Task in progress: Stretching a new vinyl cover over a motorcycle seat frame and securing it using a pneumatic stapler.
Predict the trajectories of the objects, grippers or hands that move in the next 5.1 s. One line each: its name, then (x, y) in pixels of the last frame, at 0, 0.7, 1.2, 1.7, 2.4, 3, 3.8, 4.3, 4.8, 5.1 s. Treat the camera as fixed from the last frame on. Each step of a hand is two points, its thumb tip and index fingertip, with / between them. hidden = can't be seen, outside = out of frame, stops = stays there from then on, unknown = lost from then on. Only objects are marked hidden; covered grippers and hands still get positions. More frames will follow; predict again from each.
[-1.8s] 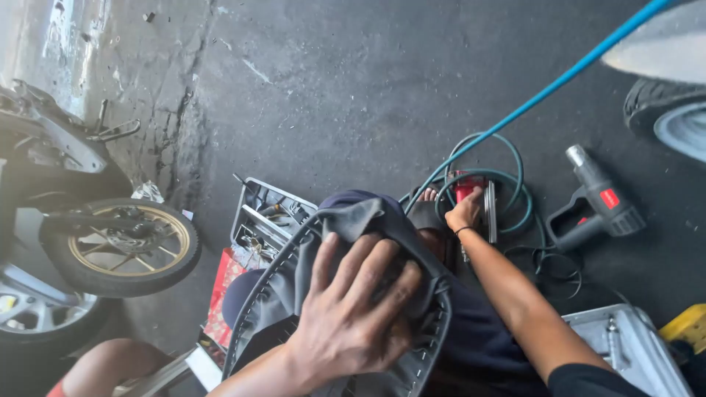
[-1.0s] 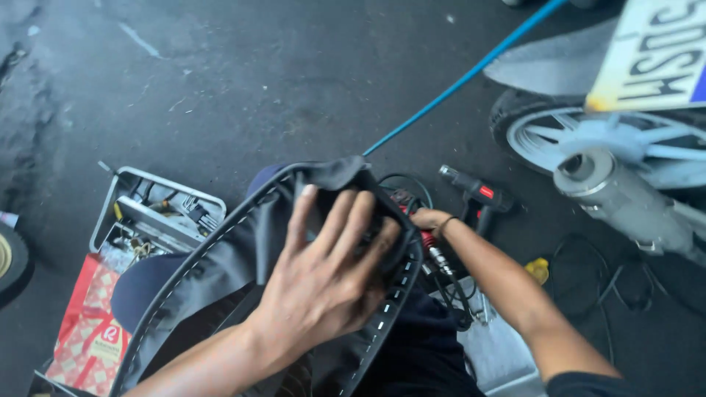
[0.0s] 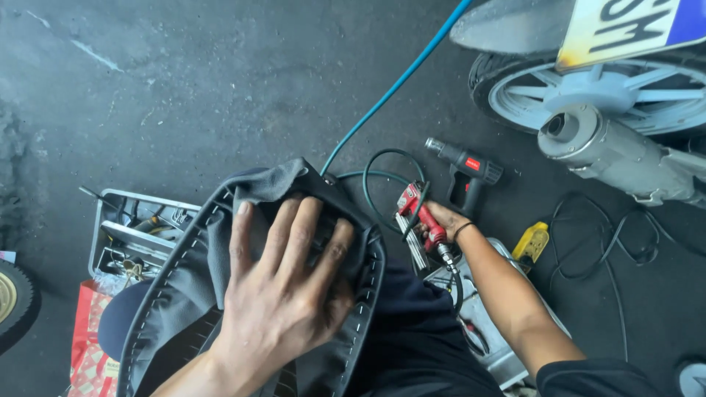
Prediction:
motorcycle seat with black vinyl cover: (248, 320) (250, 304) (257, 297) (248, 341) (195, 389) (203, 386) (209, 380) (194, 368) (175, 366) (219, 375)
red pneumatic stapler: (421, 223) (435, 251) (448, 250) (508, 233) (459, 193) (400, 143) (383, 151) (445, 81) (381, 177) (379, 186)
left hand: (340, 277)/(346, 225) (336, 270)/(341, 224) (339, 268)/(348, 224) (353, 275)/(356, 221) (320, 272)/(304, 210) (326, 267)/(314, 207) (335, 264)/(319, 205) (317, 286)/(301, 225) (285, 284)/(311, 262) (275, 249)/(296, 200)
right hand: (415, 201)/(412, 218) (430, 228)/(431, 248) (442, 254)/(475, 215) (495, 247)/(506, 247) unknown

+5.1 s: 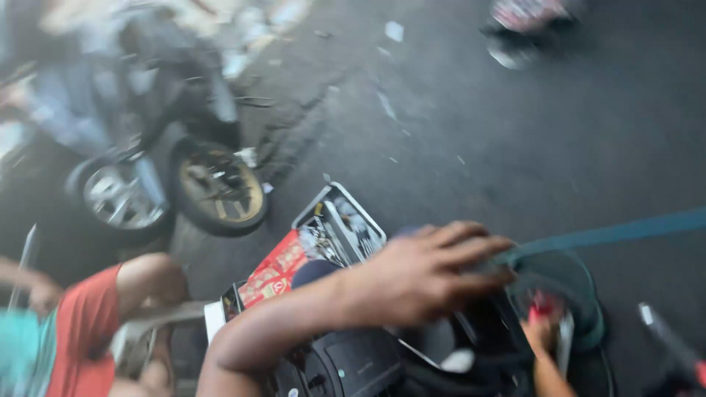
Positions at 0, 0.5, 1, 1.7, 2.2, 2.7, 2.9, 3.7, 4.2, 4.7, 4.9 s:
motorcycle seat with black vinyl cover: (386, 347) (457, 350) (446, 340) (451, 329) (465, 346) (456, 364) (456, 364) (461, 361) (467, 358) (459, 356) (451, 362)
left hand: (470, 300)/(508, 279) (473, 274)/(496, 273) (493, 372)/(510, 367) (501, 363)/(524, 356) (496, 281)/(510, 272) (499, 324)/(499, 310) (501, 345)/(500, 332) (488, 359)/(496, 349) (506, 365)/(513, 362) (495, 355)/(468, 356) (488, 353)/(465, 352)
right hand: (509, 294)/(541, 277) (536, 380)/(538, 296) (487, 369)/(515, 296) (505, 359)/(530, 279) (511, 383)/(519, 279) outside/(499, 316) outside/(499, 316) outside/(505, 334) outside/(510, 350) (514, 394)/(511, 327) (505, 360)/(505, 320)

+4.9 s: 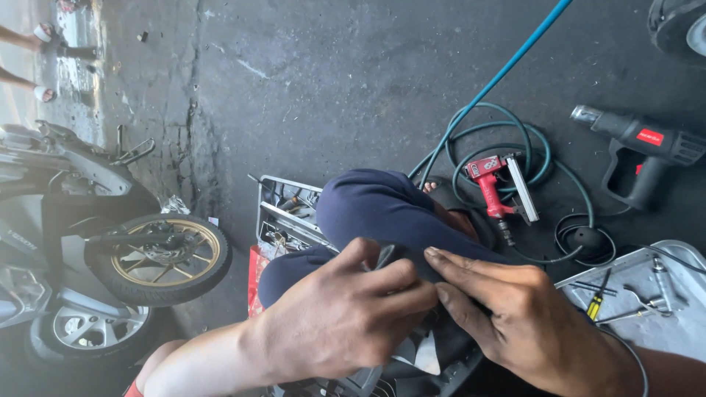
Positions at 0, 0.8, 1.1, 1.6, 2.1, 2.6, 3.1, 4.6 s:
motorcycle seat with black vinyl cover: (392, 342) (388, 356) (377, 338) (394, 342) (387, 342) (407, 342) (396, 335) (391, 348)
left hand: (417, 312)/(399, 323) (443, 320)/(472, 272) (433, 282)/(439, 262) (409, 299)/(411, 256) (384, 310)/(381, 307) (432, 306)/(429, 281) (430, 336)/(437, 327) (474, 293)/(476, 244)
right hand: (444, 297)/(426, 256) (457, 306)/(447, 273) (451, 301)/(447, 265) (458, 298)/(456, 262) (459, 308)/(456, 277) (464, 308)/(461, 271) (469, 317)/(463, 283) (457, 297)/(462, 281)

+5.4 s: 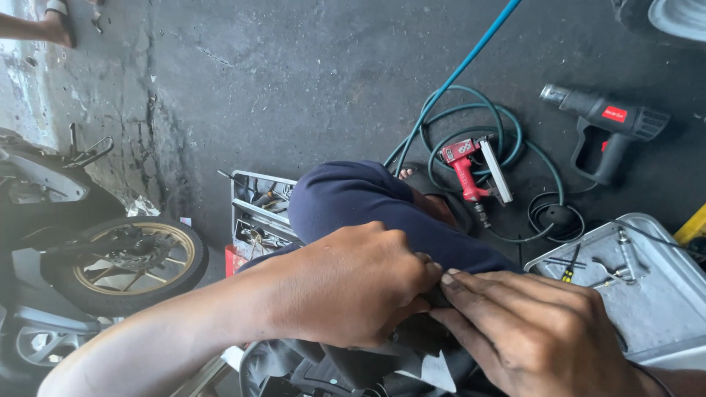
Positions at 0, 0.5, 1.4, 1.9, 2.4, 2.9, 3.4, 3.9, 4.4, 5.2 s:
motorcycle seat with black vinyl cover: (359, 358) (351, 357) (340, 355) (346, 333) (358, 331) (349, 348) (341, 349) (346, 322) (362, 301) (339, 319)
red pneumatic stapler: (472, 169) (472, 169) (472, 169) (472, 169) (472, 169) (472, 169) (472, 169) (472, 169) (472, 169) (483, 153)
left hand: (421, 308)/(413, 298) (422, 309)/(438, 296) (428, 297)/(418, 300) (444, 287)/(436, 297) (421, 343)/(487, 302) (407, 348)/(464, 321) (402, 350)/(451, 321) (395, 320)/(429, 285) (384, 303)/(447, 251) (368, 315)/(437, 268)
right hand: (437, 308)/(446, 287) (455, 313)/(455, 297) (446, 298)/(464, 306) (469, 285)/(492, 295) (482, 289)/(520, 298) (470, 312)/(496, 312) (462, 304)/(491, 324) (449, 268)/(476, 270) (499, 147)/(500, 150) (477, 172)/(492, 152)

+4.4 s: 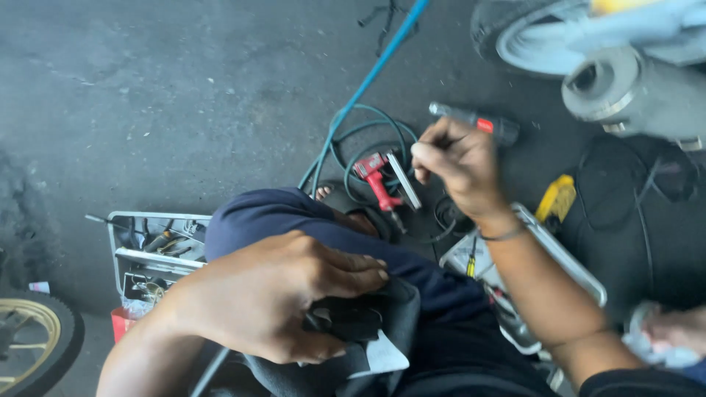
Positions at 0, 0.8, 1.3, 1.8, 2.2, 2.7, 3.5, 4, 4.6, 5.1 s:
motorcycle seat with black vinyl cover: (314, 358) (290, 385) outside outside outside outside outside outside outside outside
red pneumatic stapler: (383, 180) (385, 168) (492, 251) (503, 251) (546, 257) outside (497, 388) (527, 320) (520, 317) (576, 284)
left hand: (339, 353)/(391, 282) (324, 372)/(384, 301) (320, 395)/(380, 329) outside/(376, 330) outside/(369, 336) outside/(390, 357) outside/(356, 366) (348, 389)/(338, 345) (349, 381)/(335, 343) outside/(386, 346)
right hand: (413, 169)/(414, 170) (387, 185)/(396, 165) (476, 262)/(482, 264) (464, 227)/(487, 245) (526, 244)/(535, 262) outside/(526, 358) outside/(466, 338) (545, 331)/(492, 279) (523, 315)/(501, 288) (568, 325)/(561, 309)

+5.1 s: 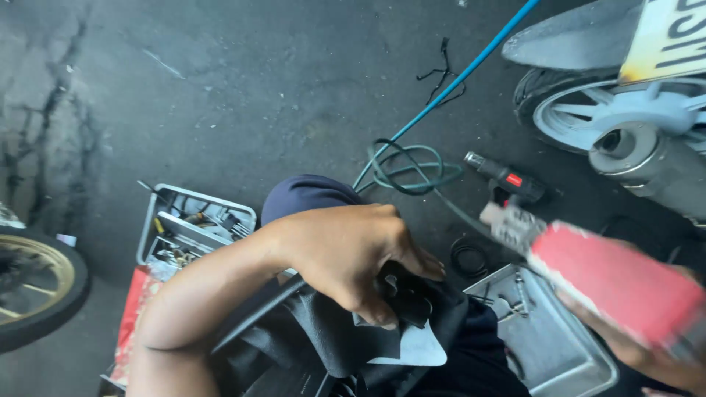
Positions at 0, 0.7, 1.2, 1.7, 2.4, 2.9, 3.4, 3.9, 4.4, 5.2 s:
motorcycle seat with black vinyl cover: (325, 347) (447, 326) (429, 310) (409, 322) (420, 321) (428, 335) (409, 327) (381, 328) stops
red pneumatic stapler: (607, 285) (435, 217) stops
left hand: (388, 326)/(444, 282) (430, 311)/(443, 260) (408, 281)/(413, 279) (412, 302)/(420, 288) (434, 305)/(427, 307) (482, 271)/(470, 231) (443, 276)/(449, 252) (442, 266)/(456, 257) (442, 314)/(456, 253) (429, 311)/(453, 268)
right hand: (599, 311)/(593, 299) (417, 227)/(442, 205) (458, 248)/(426, 222) (460, 316)/(440, 252) (442, 275)/(433, 256) (445, 278)/(439, 259) (441, 280)/(454, 274) (437, 261)/(456, 272) (438, 263)/(456, 269) (442, 258)/(471, 277)

